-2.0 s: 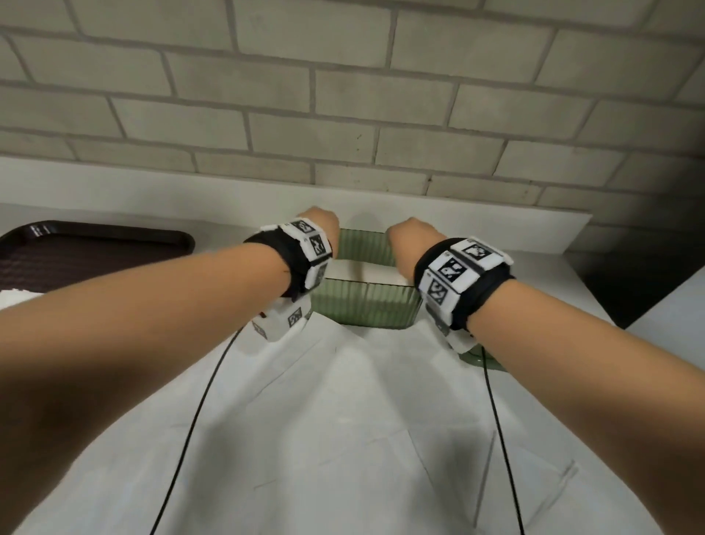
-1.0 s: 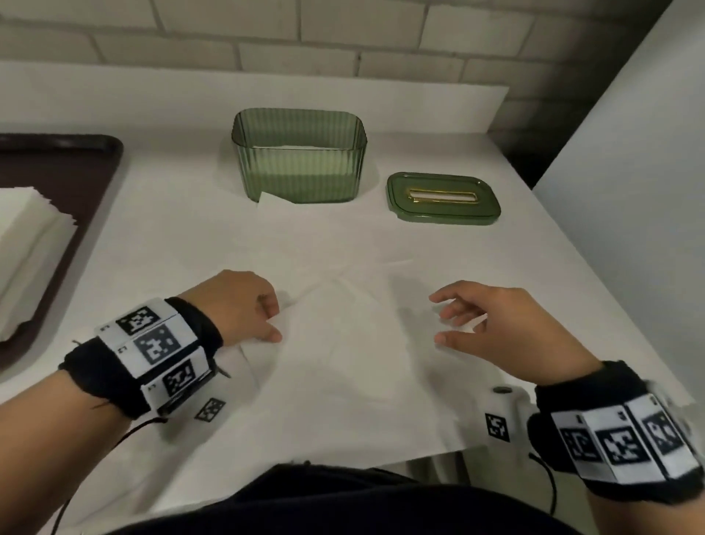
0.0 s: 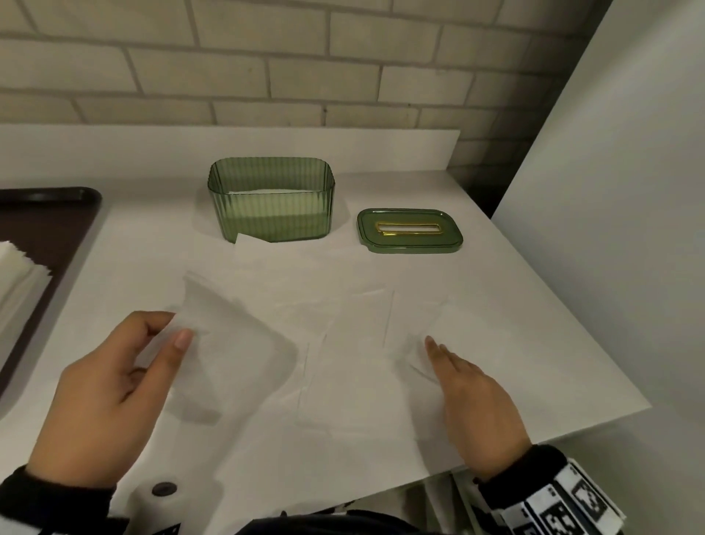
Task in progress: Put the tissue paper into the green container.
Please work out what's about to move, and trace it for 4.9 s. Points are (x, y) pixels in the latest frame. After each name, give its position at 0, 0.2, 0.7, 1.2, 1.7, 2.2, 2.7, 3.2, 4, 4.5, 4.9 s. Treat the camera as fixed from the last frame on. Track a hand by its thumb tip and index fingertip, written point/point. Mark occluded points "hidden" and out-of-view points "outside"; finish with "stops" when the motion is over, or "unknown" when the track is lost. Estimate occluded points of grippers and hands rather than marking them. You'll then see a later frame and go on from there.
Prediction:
white tissue sheet: (226, 347) (213, 350) (226, 305) (180, 263) (199, 118) (271, 168) (277, 191) (275, 206) (280, 214) (280, 208) (279, 203)
white tissue sheet: (483, 344) (456, 318) (353, 197) (251, 135) hidden hidden hidden hidden hidden hidden hidden
left hand: (182, 331)/(196, 323) (186, 334)/(193, 315) (172, 329)/(202, 308) (122, 249)/(148, 250) (126, 99)/(141, 101) (220, 144)/(224, 145) (252, 170)/(248, 148) (252, 192)/(258, 183) (252, 205)/(242, 201) unknown
right hand: (463, 434)/(429, 367) (448, 374)/(418, 324) (382, 180)/(364, 172) (278, 130)/(271, 121) (307, 171)/(319, 163) (309, 132)/(309, 132) (317, 171)/(302, 154) (296, 209)/(274, 196) (298, 219)/(306, 211) unknown

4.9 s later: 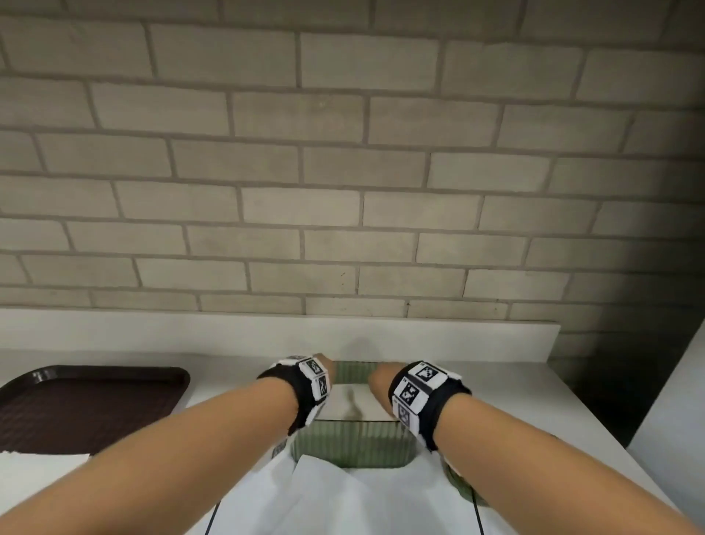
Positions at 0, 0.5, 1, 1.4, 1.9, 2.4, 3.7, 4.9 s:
white tissue sheet: hidden hidden outside outside (401, 464) (372, 361) (339, 410) hidden
white tissue sheet: hidden hidden outside outside outside (279, 525) (246, 485) (361, 392)

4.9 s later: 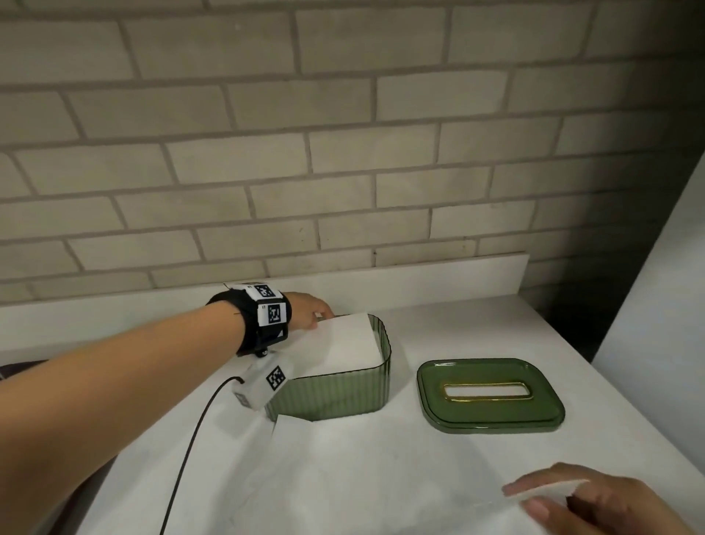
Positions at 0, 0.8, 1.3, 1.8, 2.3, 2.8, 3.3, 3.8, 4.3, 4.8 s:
white tissue sheet: (331, 345) (315, 355) hidden hidden hidden hidden hidden hidden hidden hidden
white tissue sheet: (485, 516) (398, 384) (326, 328) (324, 353) (332, 365) (329, 364) stops
left hand: (313, 325)/(327, 319) (298, 310)/(304, 320) (231, 305)/(247, 314) (307, 348)/(305, 336) (289, 377)/(299, 367) unknown
right hand: (522, 530)/(502, 509) (459, 377)/(448, 360) (369, 332)/(374, 315) (353, 349)/(364, 310) (350, 361)/(338, 352) unknown

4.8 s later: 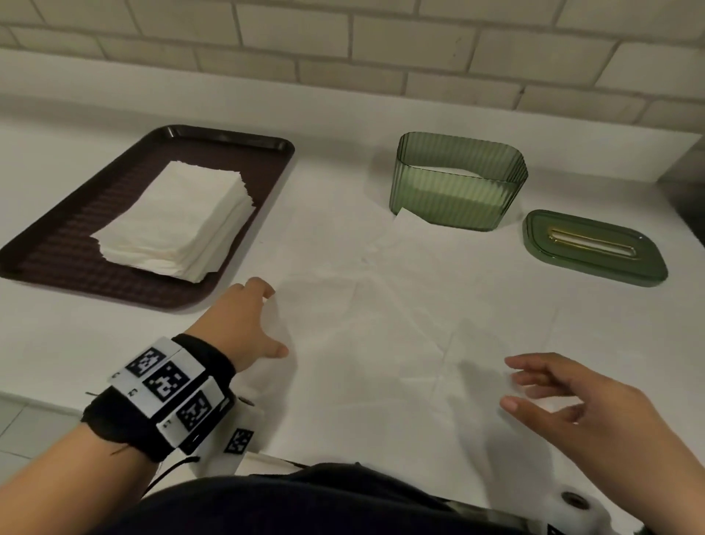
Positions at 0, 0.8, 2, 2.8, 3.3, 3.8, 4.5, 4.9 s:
white tissue sheet: (308, 331) (309, 301) (343, 193) (403, 230) (380, 248) (441, 186) (457, 160) (454, 165)
white tissue sheet: (485, 381) (485, 381) (421, 271) (431, 238) (402, 256) (440, 197) (455, 167) (452, 172)
left hand: (289, 351)/(271, 291) (274, 288)/(290, 289) (328, 164)/(342, 166) (387, 207)/(391, 199) (396, 188)/(400, 174) (390, 147)/(396, 134) (431, 130)/(420, 117) (432, 152)/(415, 131)
right hand: (498, 408)/(498, 367) (480, 421)/(504, 352) (450, 233)/(417, 224) (433, 205)/(409, 193) (388, 248)/(387, 217) (472, 199)/(468, 183) (505, 152)/(510, 136) (498, 165)/(497, 149)

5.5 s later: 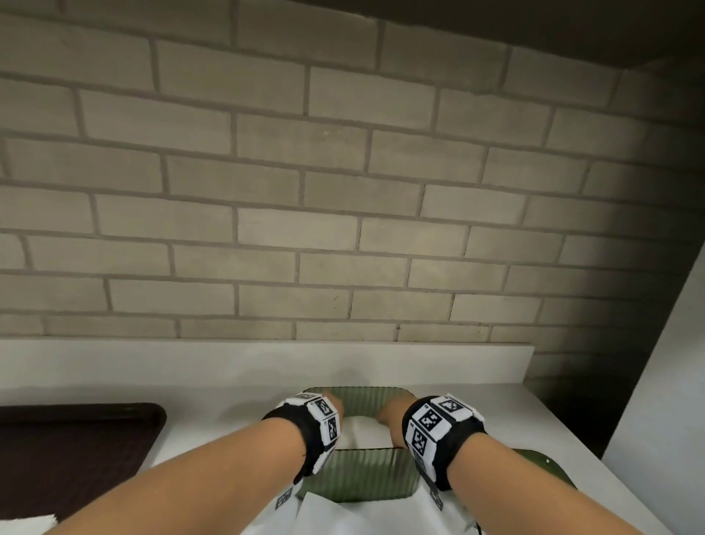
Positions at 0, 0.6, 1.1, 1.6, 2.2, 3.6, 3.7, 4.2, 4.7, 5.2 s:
white tissue sheet: hidden outside outside outside (370, 515) (352, 431) (343, 435) hidden hidden hidden
white tissue sheet: hidden hidden hidden outside outside outside outside (340, 464) (347, 451) (360, 410)
left hand: (306, 465)/(312, 437) (298, 510)/(296, 502) outside outside outside outside outside (271, 499)/(285, 464) (282, 493)/(295, 452) outside/(274, 498)
right hand: (400, 451)/(387, 431) outside/(369, 523) outside outside/(388, 525) (396, 477)/(396, 478) (382, 406)/(376, 396) (366, 427)/(375, 428) (398, 474)/(369, 444) (404, 459)/(387, 455) (411, 411)/(396, 399)

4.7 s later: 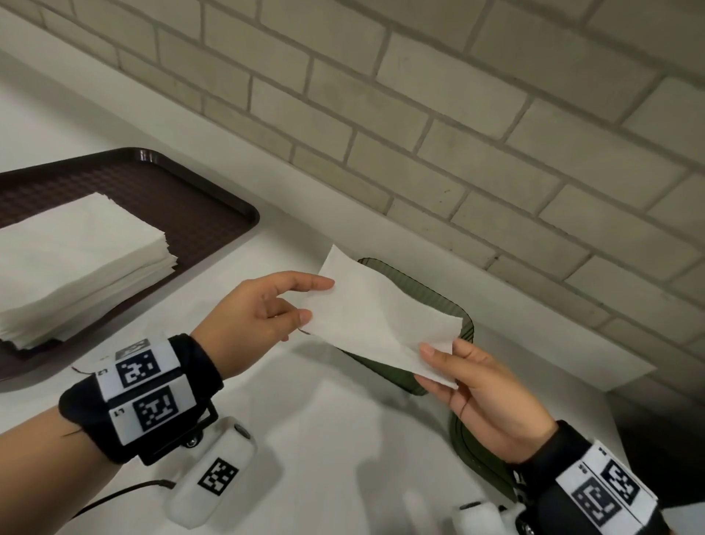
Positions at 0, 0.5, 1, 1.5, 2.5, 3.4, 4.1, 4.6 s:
white tissue sheet: (380, 318) (411, 297) (410, 300) (401, 310) hidden hidden hidden hidden
white tissue sheet: hidden hidden (275, 460) (271, 446) (399, 318) (408, 325) (396, 327) (378, 373)
left hand: (309, 310)/(334, 286) (299, 348)/(302, 311) (276, 432)/(279, 376) (299, 376)/(296, 371) (353, 265)/(351, 249) (389, 315)/(402, 303) unknown
right hand: (428, 354)/(413, 341) (462, 320)/(452, 305) (446, 318)/(460, 306) (427, 328)/(458, 290) (432, 325)/(425, 320) (427, 342)/(408, 310) (427, 347)/(413, 322) (421, 403)/(396, 364)

